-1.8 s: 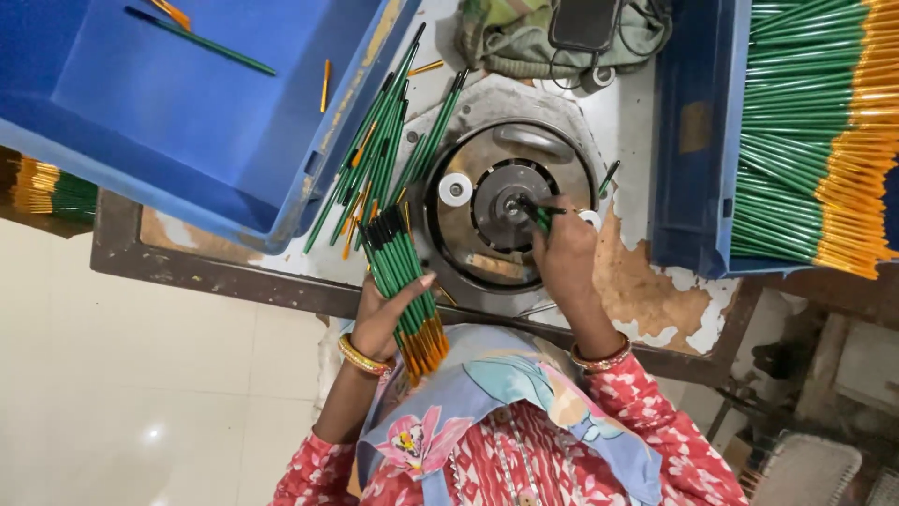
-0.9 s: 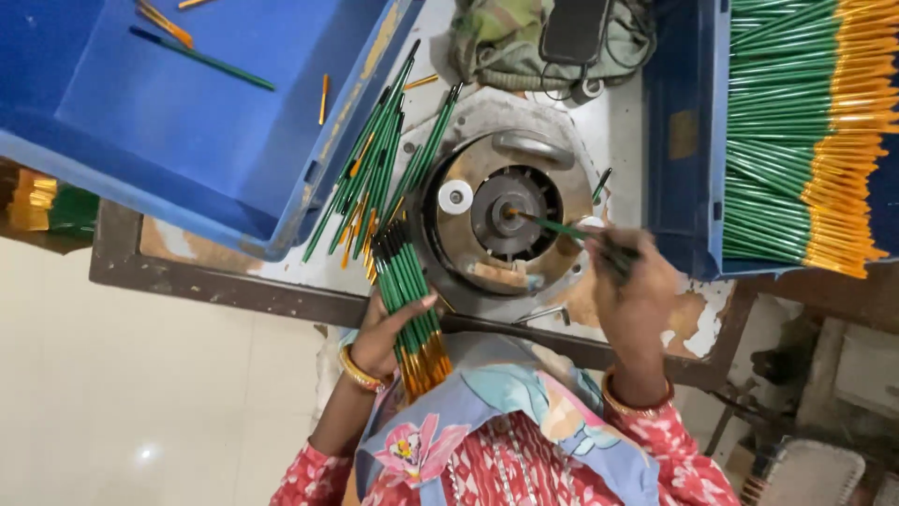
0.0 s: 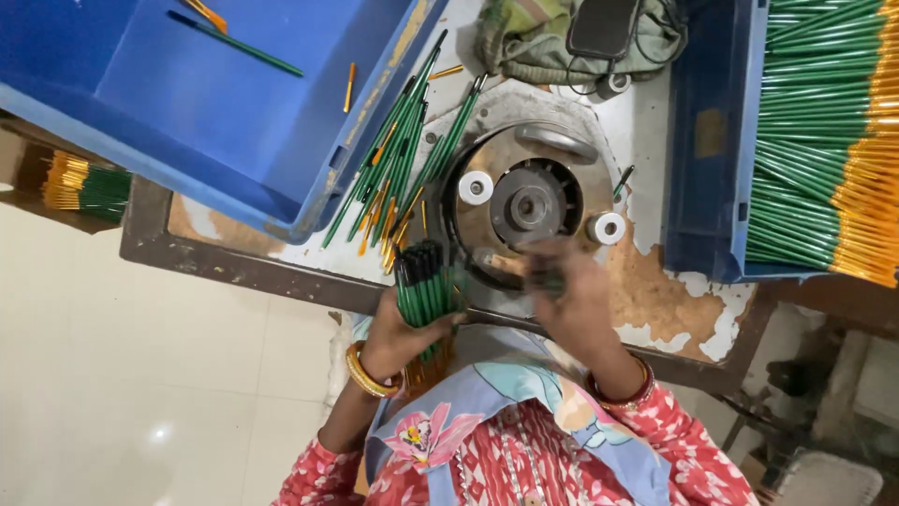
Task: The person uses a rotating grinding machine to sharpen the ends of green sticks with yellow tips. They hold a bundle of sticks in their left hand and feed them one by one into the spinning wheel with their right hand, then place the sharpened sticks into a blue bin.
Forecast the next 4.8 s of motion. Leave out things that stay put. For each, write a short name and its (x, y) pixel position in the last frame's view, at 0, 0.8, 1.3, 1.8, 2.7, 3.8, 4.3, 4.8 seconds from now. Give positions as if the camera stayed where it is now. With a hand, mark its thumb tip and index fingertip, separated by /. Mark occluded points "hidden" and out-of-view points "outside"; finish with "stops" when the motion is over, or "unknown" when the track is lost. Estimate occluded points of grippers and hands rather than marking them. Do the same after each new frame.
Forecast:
bundle of green sticks with yellow tips: (424, 298) (410, 298) (428, 299) (426, 308) (447, 312) (421, 306) (425, 298) (418, 300)
small bunch of green sticks with yellow tips: (545, 277) (546, 227) (544, 283) (552, 240) (510, 306) (573, 229) (650, 254) (545, 233)
left hand: (456, 322)/(454, 304) (428, 286)/(423, 272) (458, 324)/(453, 301) (444, 302)/(434, 279) (471, 334)/(467, 293) (446, 306)/(441, 282) (446, 294)/(433, 270) (436, 287)/(430, 276)
right hand: (522, 269)/(527, 247) (546, 240)/(551, 213) (517, 276)/(532, 254) (552, 252)/(561, 215) (502, 322)/(508, 298) (553, 226)/(566, 215) (609, 228)/(625, 226) (539, 238)/(554, 219)

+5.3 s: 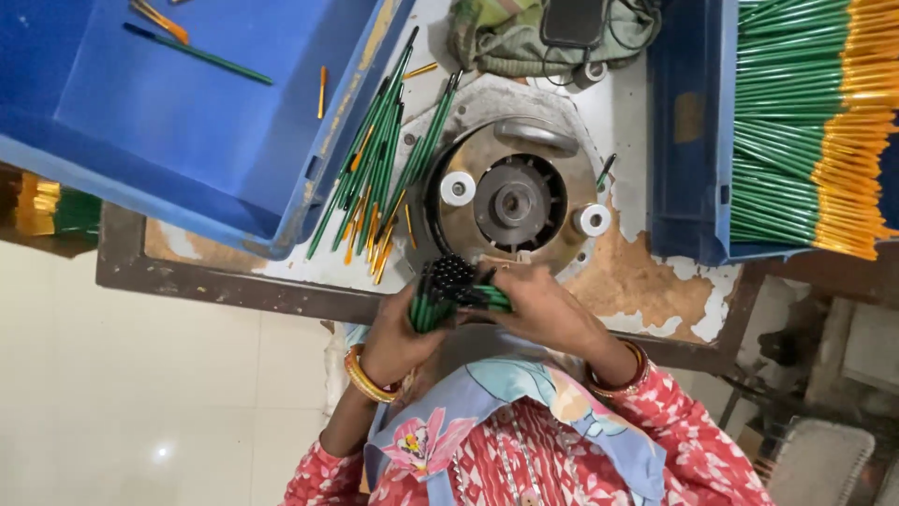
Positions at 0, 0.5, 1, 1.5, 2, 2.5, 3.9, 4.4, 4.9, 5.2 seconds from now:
bundle of green sticks with yellow tips: (435, 298) (416, 289) (408, 301) (410, 300) (400, 280) (412, 301) (416, 295) (420, 302) (408, 296) (417, 300)
small bunch of green sticks with yellow tips: (490, 295) (534, 218) (533, 210) (617, 238) (541, 221) (559, 227) (533, 278) (547, 225) (535, 217) (559, 257)
left hand: (462, 317)/(455, 284) (439, 292)/(434, 273) (429, 295)/(428, 276) (433, 296)/(425, 277) (424, 284)/(423, 272) (437, 312)/(434, 282) (453, 319)/(441, 294) (438, 302)/(437, 292) (428, 294)/(425, 276) (455, 321)/(443, 298)
right hand: (480, 311)/(482, 283) (543, 225)/(552, 184) (534, 221)/(545, 199) (567, 242)/(580, 231) (544, 234)/(545, 203) (531, 218)/(554, 210) (508, 266)/(519, 237) (547, 241)/(557, 204) (530, 230)/(542, 205) (523, 247)/(540, 233)

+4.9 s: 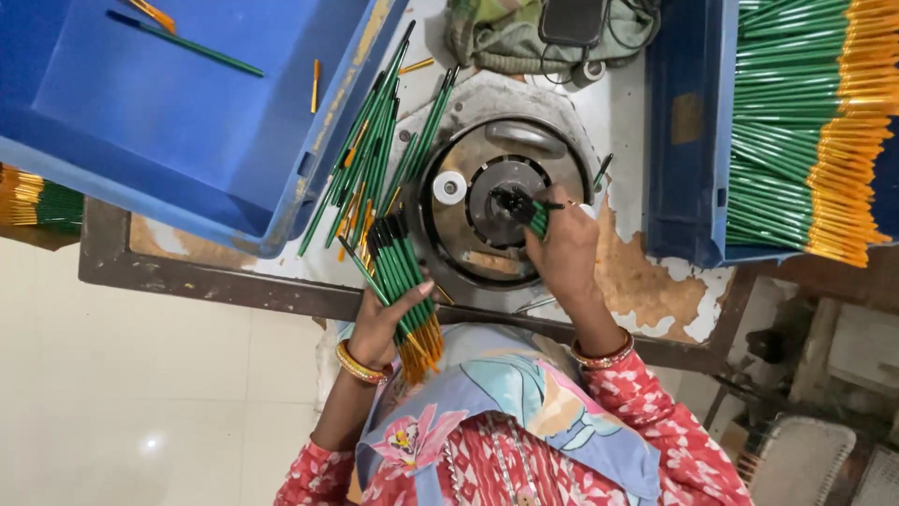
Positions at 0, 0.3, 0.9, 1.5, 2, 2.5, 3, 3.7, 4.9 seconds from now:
bundle of green sticks with yellow tips: (403, 292) (413, 296) (402, 282) (405, 295) (407, 281) (402, 280) (415, 289) (394, 286) (393, 276)
small bunch of green sticks with yellow tips: (532, 214) (557, 254) (539, 215) (543, 208) (660, 244) (536, 215) (556, 262) (623, 241) (822, 171)
left hand: (424, 290)/(420, 273) (451, 318)/(440, 294) (426, 282)/(418, 262) (431, 297)/(428, 275) (428, 281)/(423, 270) (422, 280)/(406, 253) (446, 312)/(438, 291) (415, 297)/(400, 261) (409, 276)/(403, 256)
right hand: (528, 227)/(539, 201) (521, 243)/(538, 229) (541, 233)/(546, 195) (536, 222)/(548, 190) (594, 240)/(619, 235) (532, 226)/(541, 193) (534, 233)/(547, 216) (590, 222)/(608, 217) (808, 184)/(835, 147)

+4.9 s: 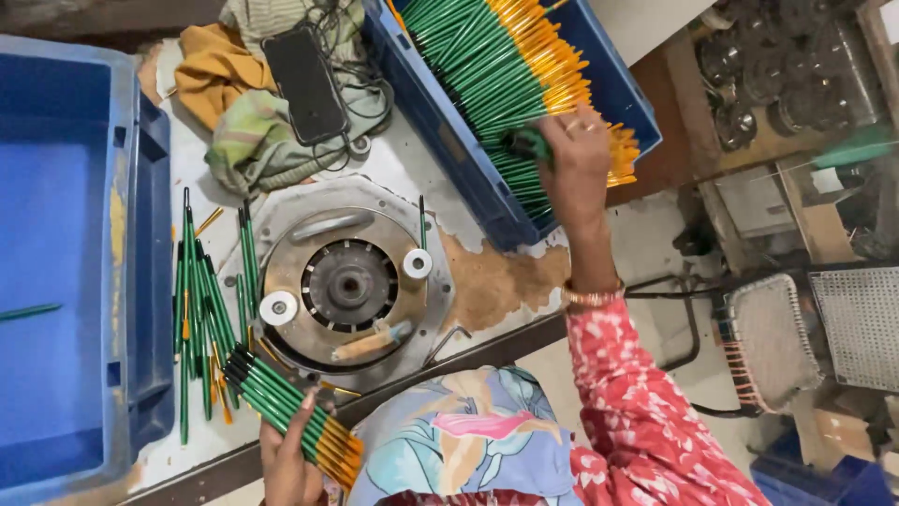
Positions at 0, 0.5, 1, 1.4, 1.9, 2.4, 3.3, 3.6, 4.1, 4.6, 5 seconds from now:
bundle of green sticks with yellow tips: (292, 413) (302, 407) (281, 422) (280, 405) (294, 416) (286, 410) (307, 418) (299, 412) (296, 414) (334, 408) (313, 416)
small bunch of green sticks with yellow tips: (534, 142) (557, 152) hidden hidden hidden hidden hidden hidden hidden hidden hidden
small bunch of green sticks with yellow tips: hidden hidden (398, 255) (357, 283) (354, 275) (429, 270) (408, 280) (437, 274) (374, 275) (359, 372) (367, 286)
left hand: (305, 405)/(294, 388) (319, 394)/(316, 383) (306, 409)/(272, 395) (306, 409)/(279, 388) (319, 406)/(316, 396) (323, 401)/(313, 389) (334, 415)/(328, 397) (330, 405)/(314, 388) (321, 405)/(308, 391) (363, 415)/(354, 406) (332, 407)/(324, 390)
right hand: (535, 155)/(523, 125) (517, 145)/(514, 132) (417, 249)/(418, 251) (358, 286)/(358, 278) (346, 283)/(337, 279) (407, 283)/(411, 287) (387, 274)/(383, 282) (393, 302)/(395, 294) (377, 284)/(369, 269) (350, 389)/(343, 362) (377, 289)/(364, 274)

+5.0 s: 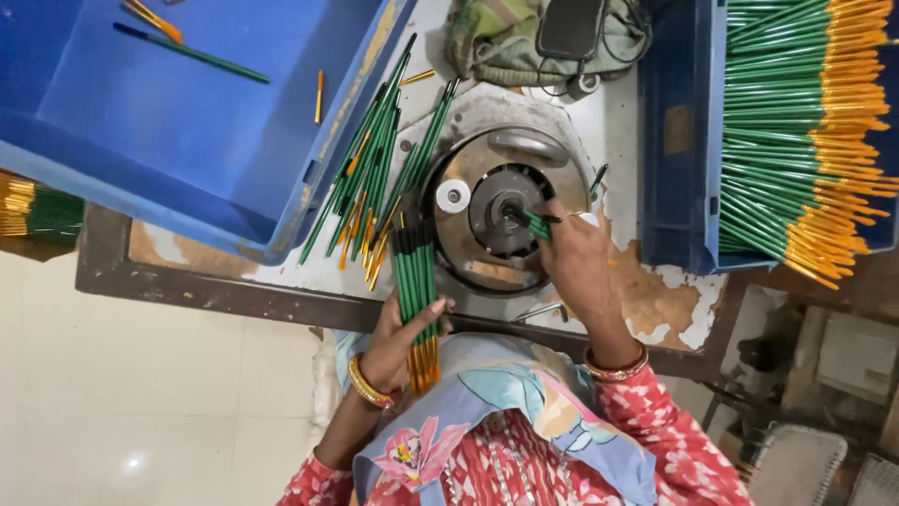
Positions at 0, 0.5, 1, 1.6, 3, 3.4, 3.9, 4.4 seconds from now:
small bunch of green sticks with yellow tips: (537, 224) (530, 216) (580, 270) (548, 225) (544, 220) (576, 236) (547, 233) (533, 227)
left hand: (440, 304)/(435, 286) (430, 297)/(429, 287) (453, 326)/(446, 301) (428, 303)/(422, 279) (434, 294)/(434, 277) (436, 305)/(440, 295) (440, 304)/(433, 283) (425, 296)/(420, 282)
right hand: (541, 232)/(545, 211) (533, 227)/(533, 204) (543, 266)/(549, 255) (541, 237)/(543, 212) (536, 232)/(543, 213) (541, 245)/(560, 220) (554, 243)/(559, 218) (531, 237)/(540, 214)

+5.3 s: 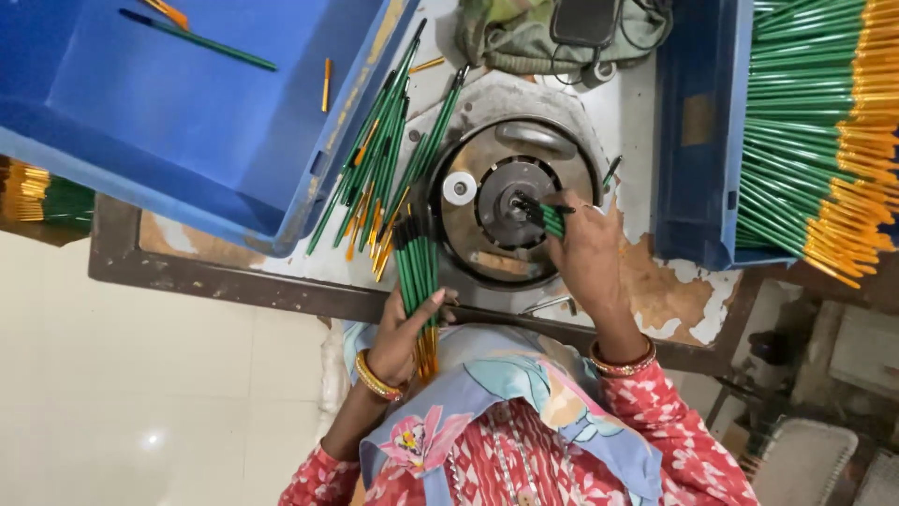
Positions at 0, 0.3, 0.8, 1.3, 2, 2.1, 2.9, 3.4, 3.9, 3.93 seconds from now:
bundle of green sticks with yellow tips: (419, 290) (413, 290) (438, 301) (412, 291) (423, 287) (427, 285) (415, 280) (435, 297) (425, 289) (422, 287)
small bunch of green sticks with yellow tips: (548, 218) (537, 219) (542, 280) (562, 236) (555, 220) (584, 255) (545, 218) (506, 293) (549, 220) (549, 222)
left hand: (442, 302)/(440, 288) (428, 290)/(422, 275) (462, 319)/(458, 314) (433, 295)/(425, 270) (446, 300)/(447, 287) (451, 309)/(450, 292) (436, 287)/(437, 270) (459, 317)/(455, 305) (445, 303)/(437, 275) (444, 302)/(436, 276)
right hand: (551, 234)/(548, 203) (537, 229)/(546, 202) (515, 289)/(519, 264) (575, 247)/(581, 214) (549, 229)/(554, 209) (541, 255)/(554, 234) (542, 233)/(552, 208) (505, 285)/(512, 262) (551, 238)/(554, 206) (551, 237)/(554, 205)

